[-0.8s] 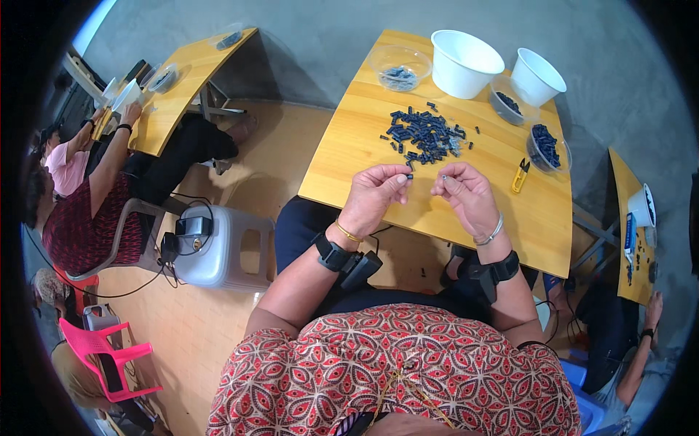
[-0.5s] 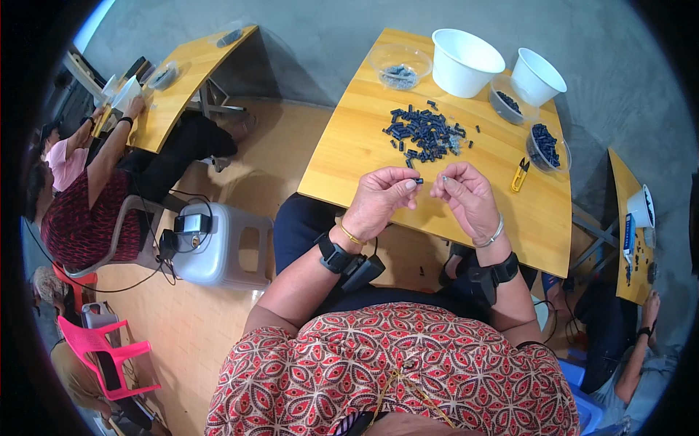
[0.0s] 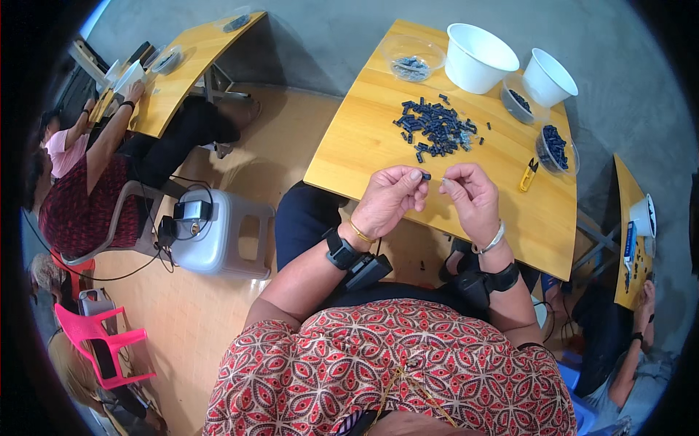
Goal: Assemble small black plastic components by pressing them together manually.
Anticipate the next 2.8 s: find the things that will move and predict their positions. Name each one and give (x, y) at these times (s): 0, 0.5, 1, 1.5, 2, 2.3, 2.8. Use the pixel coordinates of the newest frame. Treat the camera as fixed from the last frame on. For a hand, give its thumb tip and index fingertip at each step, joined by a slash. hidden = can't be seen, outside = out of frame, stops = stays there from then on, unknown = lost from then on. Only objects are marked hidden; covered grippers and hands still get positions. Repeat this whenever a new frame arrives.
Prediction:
left hand: (413, 174)/(424, 180) (413, 176)/(423, 184) (416, 176)/(424, 183) (426, 188)/(432, 177) (420, 183)/(430, 176) (423, 189)/(428, 178) (424, 191)/(426, 183)

